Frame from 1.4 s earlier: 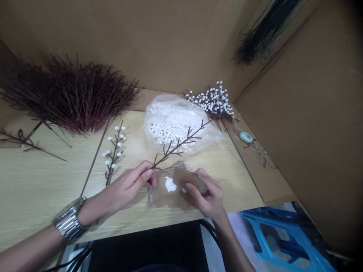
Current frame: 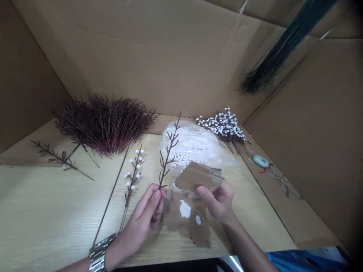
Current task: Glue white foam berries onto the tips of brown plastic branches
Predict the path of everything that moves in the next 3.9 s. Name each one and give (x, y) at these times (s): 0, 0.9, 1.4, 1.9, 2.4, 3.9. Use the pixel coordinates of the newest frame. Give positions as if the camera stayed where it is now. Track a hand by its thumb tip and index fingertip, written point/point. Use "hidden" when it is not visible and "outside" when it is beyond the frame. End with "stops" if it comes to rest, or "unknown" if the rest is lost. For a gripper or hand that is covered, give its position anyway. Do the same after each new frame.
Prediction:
bare brown plastic branch: (170, 151) (172, 153) (175, 155) (175, 155) (179, 158) (185, 159)
small torn cardboard glue spreader: (198, 179) (204, 175) (197, 178) (202, 177) (214, 172) (200, 173)
left hand: (159, 192)/(163, 203) (162, 191)/(167, 199) (163, 192)/(171, 199) (163, 193)/(171, 200) (164, 194)/(171, 202) (168, 196)/(174, 203)
right hand: (197, 186)/(198, 186) (201, 182)/(205, 193) (192, 185)/(197, 195) (195, 185)/(200, 196) (207, 181)/(209, 183) (195, 182)/(200, 189)

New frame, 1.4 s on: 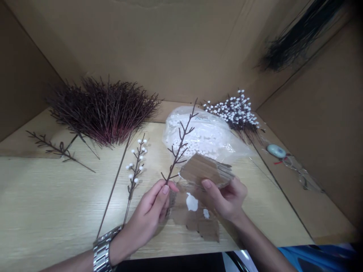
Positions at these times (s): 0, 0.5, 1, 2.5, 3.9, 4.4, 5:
bare brown plastic branch: (180, 145) (180, 145) (185, 149) (192, 150) (187, 149) (187, 149) (197, 165)
small torn cardboard glue spreader: (206, 172) (213, 170) (229, 165) (211, 166) (219, 161) (232, 160) (233, 163)
left hand: (168, 186)/(176, 193) (167, 186)/(176, 193) (169, 187)/(176, 195) (173, 190)/(180, 196) (170, 187)/(178, 196) (170, 188)/(178, 196) (180, 195)/(186, 201)
right hand: (202, 180)/(206, 190) (205, 180)/(210, 191) (220, 175)/(221, 178) (205, 176)/(211, 184) (214, 169)/(218, 173) (223, 168)/(228, 170) (221, 172)/(225, 178)

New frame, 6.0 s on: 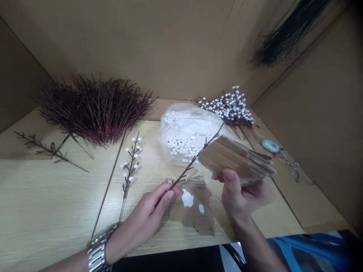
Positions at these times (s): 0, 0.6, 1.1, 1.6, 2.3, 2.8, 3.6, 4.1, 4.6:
bare brown plastic branch: (196, 157) (192, 161) (192, 161) (190, 152) (184, 149) (183, 150) (178, 145) (185, 151) (186, 151)
small torn cardboard glue spreader: (234, 160) (224, 158) (225, 157) (251, 151) (258, 153) (262, 151) (211, 187) (219, 177) (227, 177)
left hand: (173, 191)/(180, 196) (173, 192)/(180, 197) (173, 191)/(180, 196) (170, 189)/(175, 195) (168, 188)/(175, 194) (166, 187)/(172, 193) (165, 185)/(170, 191) (166, 189)/(171, 197) (167, 188)/(172, 198)
right hand: (217, 170)/(221, 177) (212, 167)/(219, 177) (214, 167)/(220, 175) (238, 162)/(242, 164) (243, 163)/(231, 168) (252, 159)/(253, 161) (222, 171)/(213, 182) (223, 153)/(222, 175) (232, 149)/(229, 173)

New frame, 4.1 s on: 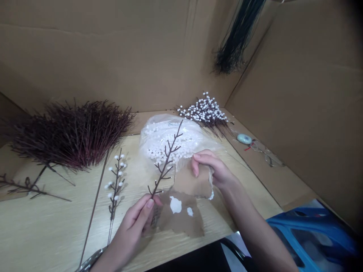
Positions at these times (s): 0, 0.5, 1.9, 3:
small torn cardboard glue spreader: (193, 179) (199, 178) (194, 149) (193, 151)
right hand: (192, 157)/(196, 176) (198, 152)/(201, 173) (194, 159)/(208, 141) (193, 160)/(209, 145)

